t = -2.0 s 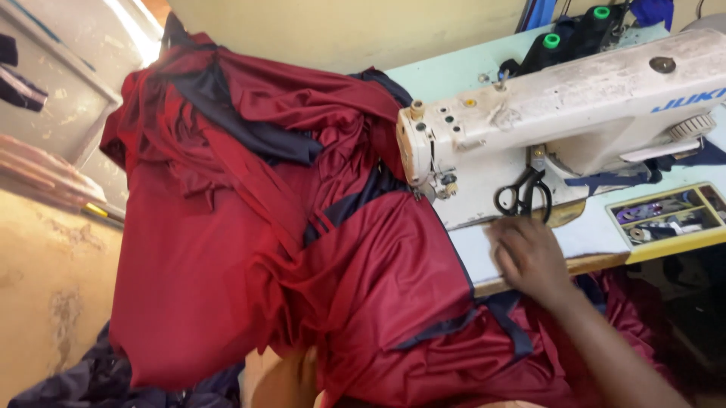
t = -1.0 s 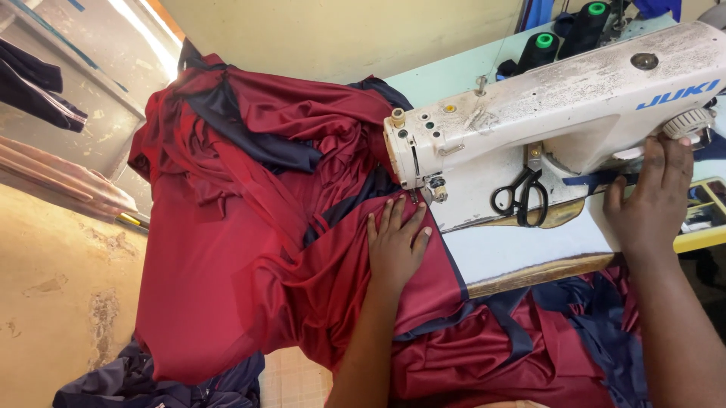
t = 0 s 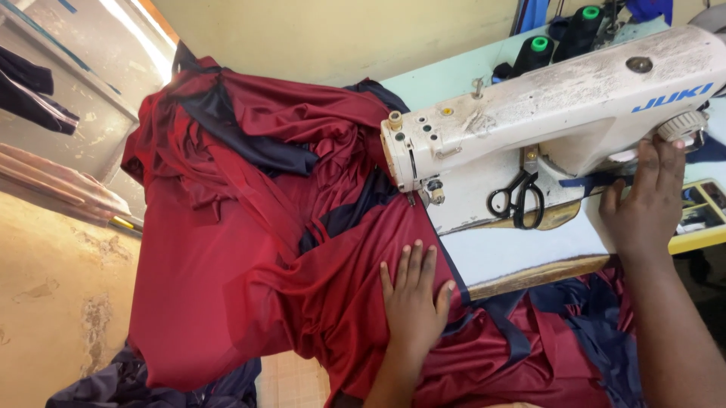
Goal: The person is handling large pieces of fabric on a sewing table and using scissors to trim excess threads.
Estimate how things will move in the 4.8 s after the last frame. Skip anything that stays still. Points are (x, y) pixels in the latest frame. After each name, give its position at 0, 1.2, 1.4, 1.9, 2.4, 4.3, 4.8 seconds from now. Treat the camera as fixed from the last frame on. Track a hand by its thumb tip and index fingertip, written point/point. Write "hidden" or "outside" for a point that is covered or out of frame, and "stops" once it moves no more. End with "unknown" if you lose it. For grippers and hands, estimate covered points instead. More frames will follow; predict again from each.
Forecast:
maroon and navy garment: (380, 261) (371, 252) (374, 253) (365, 250) (355, 251) (349, 233) (383, 257)
left hand: (449, 277)/(432, 245) (419, 284)/(424, 284) (432, 279)/(433, 278) (445, 281)/(421, 241) (426, 237)/(400, 204) (408, 272)/(401, 253) (423, 259)/(417, 239)
right hand: (627, 179)/(643, 141) (621, 179)/(639, 141) (618, 180)/(637, 141) (619, 180)/(636, 140) (612, 176)/(632, 139) (681, 100)/(689, 96) unknown

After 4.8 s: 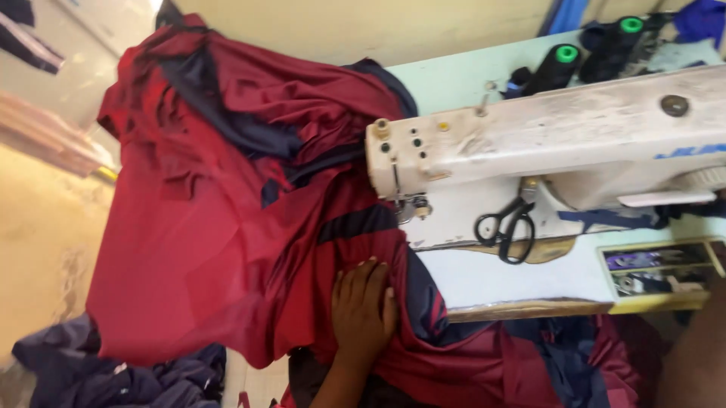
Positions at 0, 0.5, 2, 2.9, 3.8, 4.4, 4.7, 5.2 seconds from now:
maroon and navy garment: (352, 272) (334, 258) (297, 295) (309, 319) (336, 265) (333, 256) (336, 254) (328, 253)
left hand: (388, 291)/(385, 267) (333, 248)/(341, 236) (233, 282)/(246, 283) (364, 361)/(361, 361) (394, 259)/(397, 241) (413, 240)/(400, 208) (410, 226)/(405, 201) (412, 237)/(408, 209)

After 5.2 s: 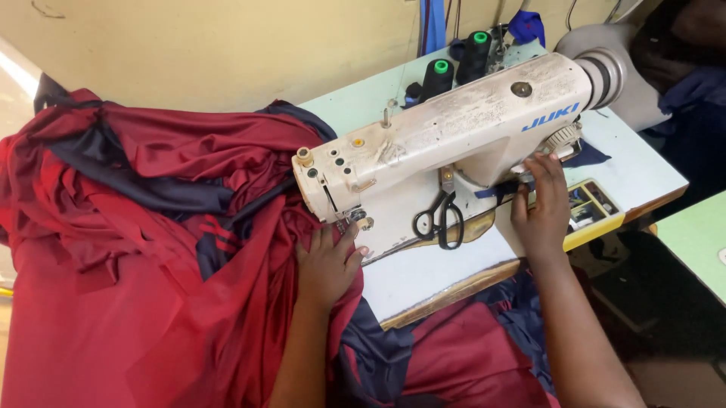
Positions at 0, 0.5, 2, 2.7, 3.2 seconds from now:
maroon and navy garment: (289, 289) (297, 290) (306, 317) (306, 295) (277, 270)
left hand: (365, 249)/(354, 224) (344, 326)/(343, 324) (377, 402)/(376, 406) (377, 317)/(356, 281) (355, 268)/(328, 227)
right hand: (526, 184)/(527, 159) (370, 304)/(376, 278) (390, 395)/(382, 384) (379, 347)/(387, 371) (429, 239)/(428, 231)

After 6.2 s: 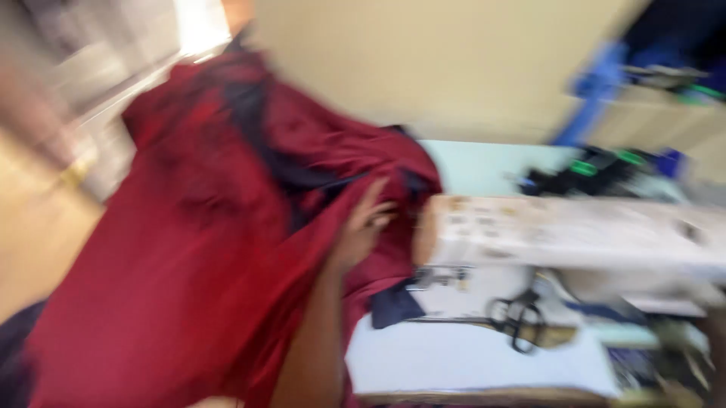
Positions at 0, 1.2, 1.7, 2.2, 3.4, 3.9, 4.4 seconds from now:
maroon and navy garment: (340, 238) (323, 217) (301, 201) (310, 248) (318, 181) stops
left hand: (388, 219)/(381, 183) (355, 183)/(347, 170) (260, 1)/outside (307, 374)/(289, 327) outside (140, 179)/(155, 184) (285, 261)/(292, 255)
right hand: (645, 270)/(645, 245) (691, 335)/(695, 316) unknown

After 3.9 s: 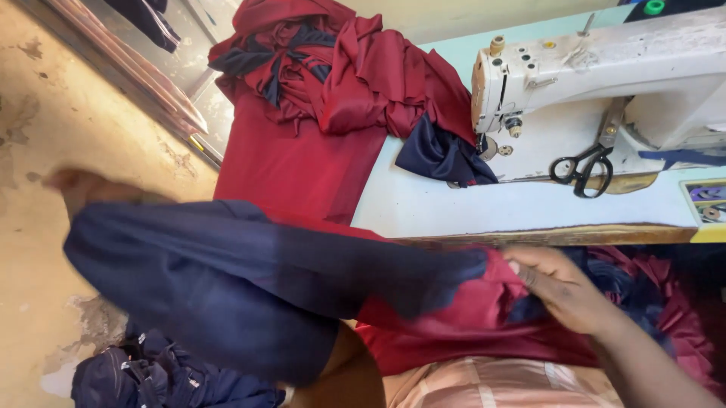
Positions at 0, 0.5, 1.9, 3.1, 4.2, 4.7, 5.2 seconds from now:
navy and maroon garment panel: (340, 283) (450, 254) (444, 250) (419, 242) (472, 194) (472, 194) (479, 206)
plain maroon fabric piece: (295, 176) (295, 176) (295, 176) (282, 189) (346, 228) (384, 222) (402, 223)
left hand: (274, 78)/(283, 80) (374, 142)/(378, 139) (476, 198)/(495, 191) (317, 191)/(311, 205) (476, 241)/(480, 252) (462, 137)/(443, 136) (445, 164)/(439, 160)
right hand: (510, 263)/(491, 276) (570, 237)/(569, 214) (484, 326)/(473, 301) (474, 291)/(466, 287) (463, 271)/(446, 268) (448, 300)/(430, 283) (477, 270)/(471, 273)

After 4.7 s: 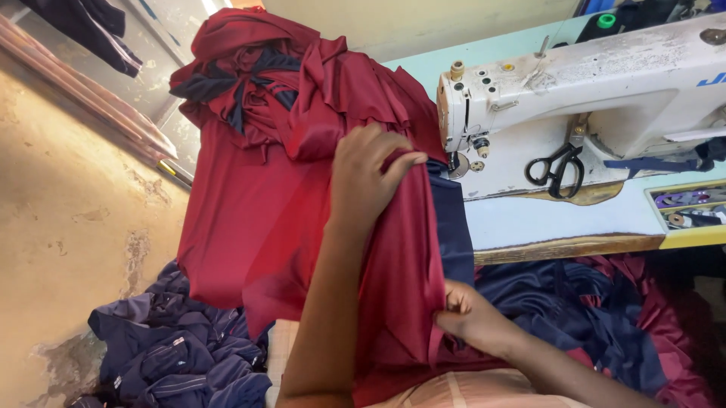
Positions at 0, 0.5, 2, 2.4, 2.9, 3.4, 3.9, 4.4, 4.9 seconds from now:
navy and maroon garment panel: (451, 227) (451, 224) (459, 232) (468, 240) (475, 241) (485, 242) (491, 251) (468, 230) (475, 243)
plain maroon fabric piece: (352, 255) (376, 248) (376, 257) (379, 252) (381, 251) (377, 243) (380, 236) (367, 233) (372, 233)
left hand: (427, 160)/(409, 158) (419, 178)/(413, 173) (445, 226)/(442, 203) (443, 191)/(441, 193) (446, 191)/(452, 184) (476, 194)/(457, 170) (480, 194)/(466, 166) (437, 258)/(451, 246) (457, 263)/(457, 265)
right hand: (428, 320)/(409, 304) (457, 283)/(452, 286) (479, 357)/(496, 366) (480, 359)/(494, 369) (480, 355)/(500, 373) (639, 170)/(662, 144) (663, 176)/(664, 155) (462, 293)/(456, 284) (453, 303)/(461, 310)

